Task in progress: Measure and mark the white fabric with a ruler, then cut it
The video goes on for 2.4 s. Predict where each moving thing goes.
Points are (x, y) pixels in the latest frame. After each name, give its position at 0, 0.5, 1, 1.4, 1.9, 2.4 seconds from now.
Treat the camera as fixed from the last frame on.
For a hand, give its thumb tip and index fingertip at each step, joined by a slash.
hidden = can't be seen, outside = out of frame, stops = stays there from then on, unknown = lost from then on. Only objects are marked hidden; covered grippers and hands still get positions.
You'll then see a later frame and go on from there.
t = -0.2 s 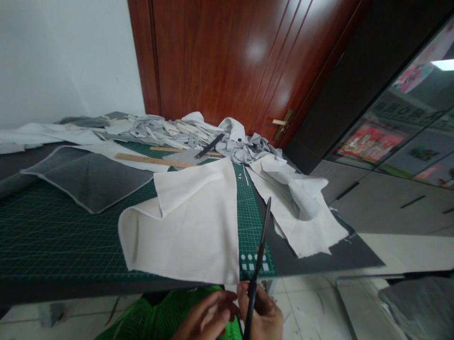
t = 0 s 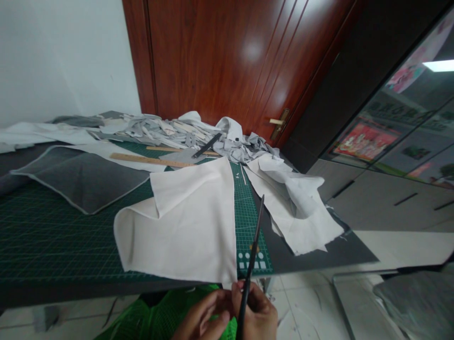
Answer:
black tailor's scissors: (254, 250) (254, 245) (260, 240) (258, 237) (250, 233) (261, 240)
right hand: (232, 279)/(236, 303) (233, 279)/(235, 301) (234, 275)/(239, 298) (235, 271)/(236, 291) (236, 272)/(234, 288) (241, 277)/(244, 296)

